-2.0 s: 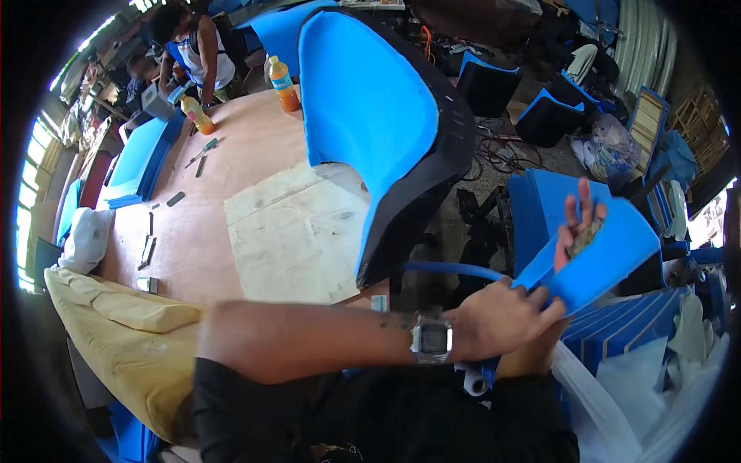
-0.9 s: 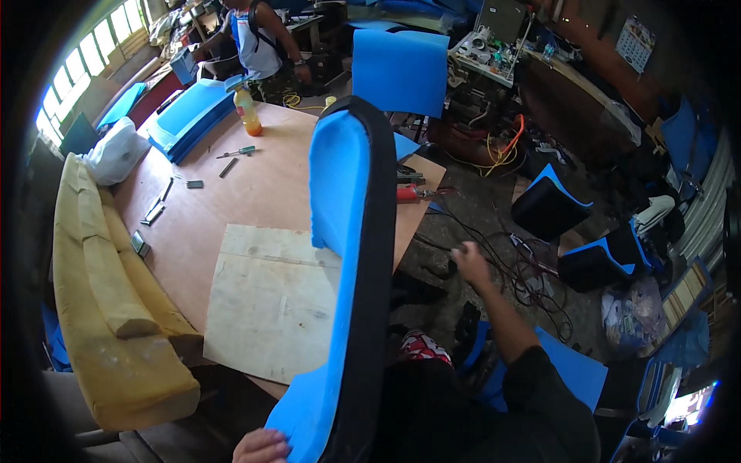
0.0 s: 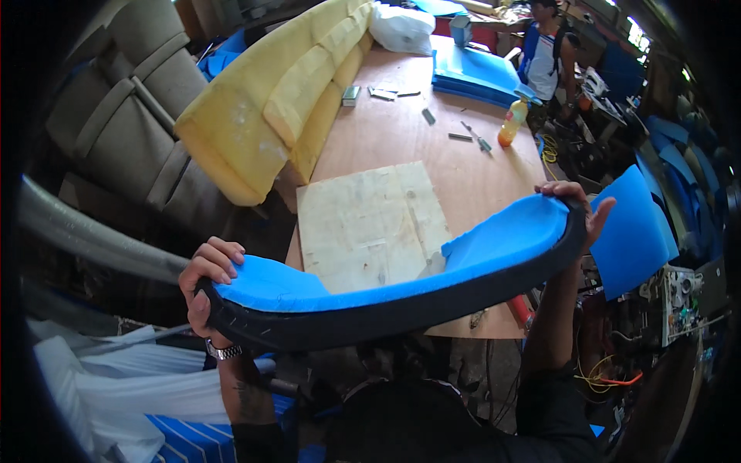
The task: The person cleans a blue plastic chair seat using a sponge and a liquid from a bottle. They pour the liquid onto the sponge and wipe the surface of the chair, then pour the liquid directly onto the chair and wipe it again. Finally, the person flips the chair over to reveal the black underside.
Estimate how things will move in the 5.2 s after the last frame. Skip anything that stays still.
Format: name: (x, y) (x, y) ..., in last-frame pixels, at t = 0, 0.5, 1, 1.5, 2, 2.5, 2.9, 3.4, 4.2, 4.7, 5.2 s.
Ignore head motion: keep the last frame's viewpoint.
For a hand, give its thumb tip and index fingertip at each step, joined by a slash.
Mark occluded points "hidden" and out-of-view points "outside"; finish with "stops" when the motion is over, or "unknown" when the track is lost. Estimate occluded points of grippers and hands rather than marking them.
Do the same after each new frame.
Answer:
chair shell with blue foam back and plywood seat: (388, 292) (393, 322) (380, 322) (377, 334) (385, 325) (401, 227) (403, 216) (398, 203) (397, 211) stops
large plastic bottle of amber liquid with pink and blue label: (539, 208) (539, 208) (539, 208) (539, 208) (539, 208) (539, 208) (539, 208) (539, 208) (570, 207) (502, 299) (344, 294)
left hand: (203, 300)/(227, 278) (203, 409)/(224, 390) (189, 363)/(201, 356) (241, 446)/(248, 439) (245, 434)/(218, 405) (299, 330)/(296, 323) (408, 231)/(390, 209) (482, 196)/(455, 178) (504, 203)/(498, 181) (344, 441)/(366, 391) (307, 325)/(331, 318)
right hand: (617, 204)/(557, 190) (609, 399)/(620, 328) outside/(564, 444) outside/(532, 438) outside/(495, 449) (465, 360)/(456, 356) (461, 345)/(450, 350) (455, 345)/(450, 344) (573, 204)/(582, 202) (541, 300)/(531, 270) (381, 310)/(408, 280)

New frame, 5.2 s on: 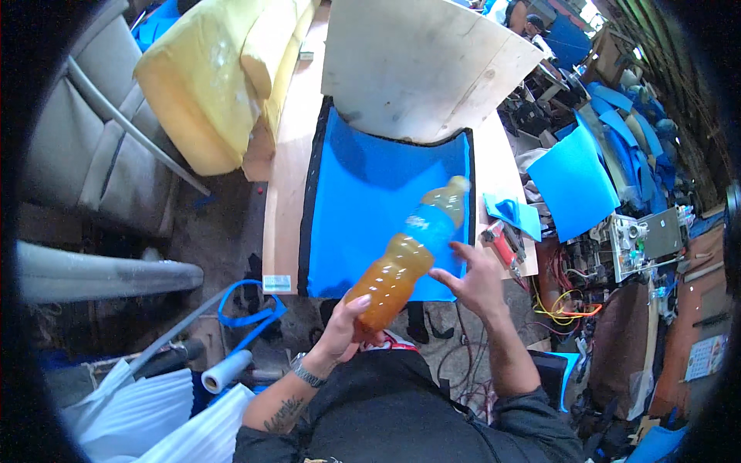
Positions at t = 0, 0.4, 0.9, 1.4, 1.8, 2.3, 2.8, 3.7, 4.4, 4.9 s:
large plastic bottle of amber liquid with pink and blue label: (408, 257) (388, 231) (417, 139) (396, 124) (393, 168) (392, 146) (357, 67) (441, 188) (356, 205) (347, 227)
left hand: (373, 302)/(381, 287) (386, 230)/(360, 235) (299, 202)/(300, 202) (297, 212)/(294, 208) (299, 211)/(295, 207) (300, 227)/(298, 208) (311, 221)/(302, 207) (320, 223)/(349, 227) (382, 214)/(372, 197) (374, 234)/(358, 221)
right hand: (440, 268)/(455, 234) (402, 242)/(396, 197) (402, 140)/(405, 139) (381, 124)/(389, 124) (375, 175)/(381, 171) (356, 162)/(369, 147) (332, 95)/(348, 79) (450, 176)/(415, 171) (493, 198)/(520, 214) (507, 210)/(513, 208)

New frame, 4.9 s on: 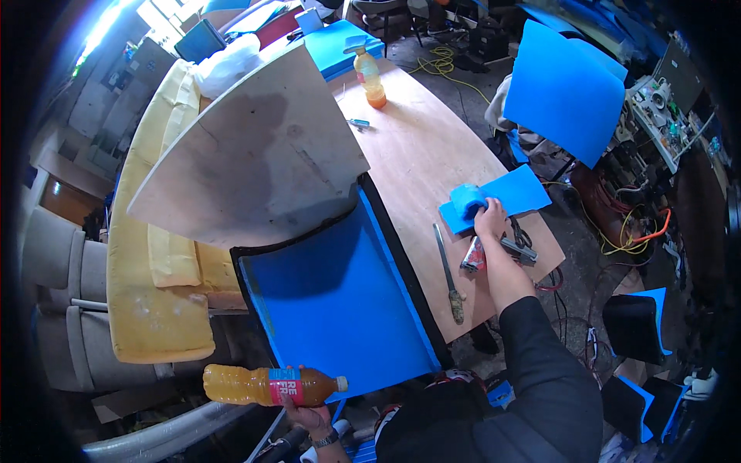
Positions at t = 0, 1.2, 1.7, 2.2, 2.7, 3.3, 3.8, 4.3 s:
large plastic bottle of amber liquid with pink and blue label: (273, 387) (258, 343) (260, 385) (242, 371) (236, 320) (242, 314) (238, 316) (242, 306)
small folded blue foam sponge: (468, 201) (306, 304) (312, 333) (286, 315) (259, 284) (259, 268) (268, 264) (268, 276)
left hand: (280, 397)/(284, 372) (300, 385)/(287, 328) (293, 425)/(288, 367) (259, 405)/(269, 352) (227, 327)/(240, 305) (220, 319)/(248, 295) (226, 329)/(248, 299) (234, 324)/(256, 287)
right hand: (482, 208)/(490, 198) (330, 299)/(298, 277) (320, 308)/(317, 297) (308, 294)/(300, 293) (295, 290)/(266, 313) (276, 273)/(252, 282) (281, 244)/(273, 232) (291, 289)/(266, 260)

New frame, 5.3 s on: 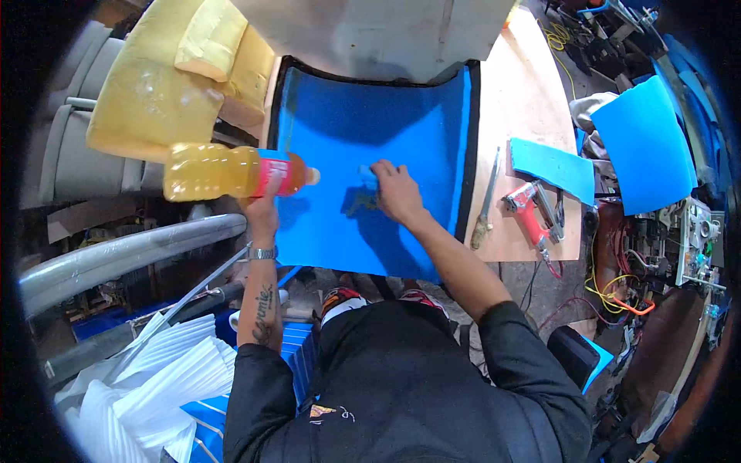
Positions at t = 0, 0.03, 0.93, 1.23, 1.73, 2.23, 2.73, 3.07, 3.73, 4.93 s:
large plastic bottle of amber liquid with pink and blue label: (237, 174) (226, 175) (215, 90) (228, 59) (231, 82) (177, 219) (177, 257) (175, 257) (169, 252) (175, 266)
small folded blue foam sponge: (368, 185) (361, 191) (345, 144) (325, 117) (324, 127) (280, 91) (282, 94) (278, 126) (284, 236) (294, 233)
left hand: (282, 182)/(265, 169) (265, 178)/(248, 166) (227, 93)/(223, 82) (235, 61)/(241, 53) (250, 87)/(243, 77) (173, 217)/(179, 204) (174, 259)/(182, 244) (173, 258)/(180, 243) (173, 256)/(179, 237) (171, 264)/(177, 247)
right hand: (385, 192)/(382, 176) (376, 192)/(370, 179) (336, 147)/(347, 140) (327, 116)/(325, 110) (321, 139)/(315, 128) (294, 96)/(282, 84) (292, 99)/(287, 93) (292, 145)/(275, 136) (284, 249)/(283, 230) (294, 244)/(292, 218)

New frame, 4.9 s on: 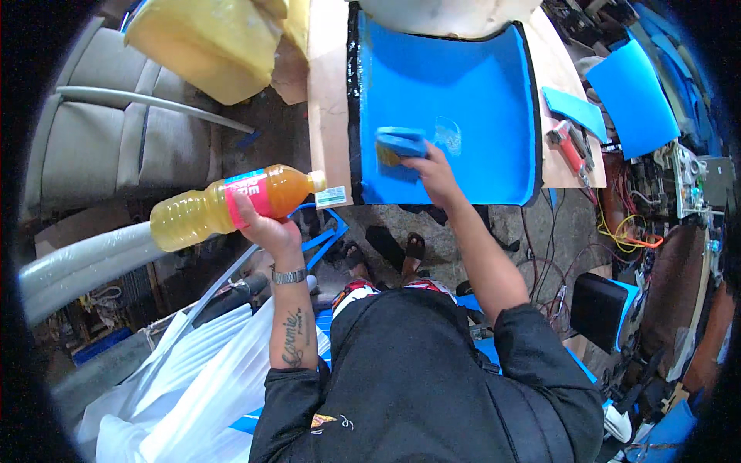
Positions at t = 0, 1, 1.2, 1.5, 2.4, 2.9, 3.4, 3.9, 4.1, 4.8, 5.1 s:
large plastic bottle of amber liquid with pink and blue label: (235, 206) (218, 208) (220, 203) (220, 203) (303, 71) outside (426, 23) (368, 102) (362, 112) (391, 102) (393, 104)
small folded blue foam sponge: (401, 152) (360, 174) (393, 225) (374, 111) (512, 125) (511, 71) (525, 61) (513, 52) (521, 31) (517, 99) (534, 32)
left hand: (236, 195)/(234, 184) (211, 203)/(222, 189) (213, 201)/(222, 186) (214, 200)/(224, 186) (332, 69)/(322, 58) outside (462, 30)/(423, 24) (369, 87)/(357, 89) (364, 98)/(350, 103) (390, 89)/(373, 92) (395, 91)/(380, 93)
right hand: (402, 163)/(395, 136) (370, 190)/(356, 174) (401, 235)/(389, 222) (390, 122)/(376, 103) (509, 130)/(515, 117) (515, 74)/(504, 64) (531, 70)/(519, 61) (529, 59)/(516, 52) (532, 37)/(520, 30) (527, 101)/(519, 97) (538, 37)/(531, 31)

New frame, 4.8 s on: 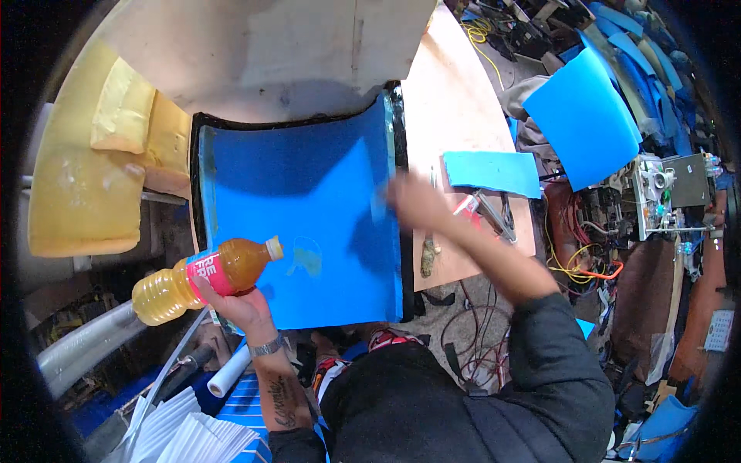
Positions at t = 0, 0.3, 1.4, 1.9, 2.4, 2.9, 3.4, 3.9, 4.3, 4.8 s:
large plastic bottle of amber liquid with pink and blue label: (206, 281) (207, 284) (183, 265) (213, 268) (220, 283) (207, 318) (208, 331) (205, 335) (205, 330) (253, 295)
small folded blue foam sponge: (383, 199) (415, 89) (383, 261) (349, 290) (409, 201) (392, 169) (405, 295) (400, 190) (407, 321) (384, 355)
left hand: (192, 284)/(198, 261) (196, 286)/(203, 262) (224, 275)/(218, 235) (216, 277)/(216, 241) (226, 281)/(223, 259) (206, 319)/(206, 293) (206, 337)/(212, 303) (202, 342)/(207, 306) (194, 334)/(203, 300) (244, 311)/(272, 264)
right hand: (396, 200)/(388, 193) (419, 95)/(412, 87) (388, 268)/(381, 247) (352, 300)/(340, 279) (418, 219)/(413, 196) (406, 180)/(395, 160) (407, 313)/(402, 296) (414, 202)/(405, 178) (409, 336)/(402, 320) (378, 357)/(390, 352)

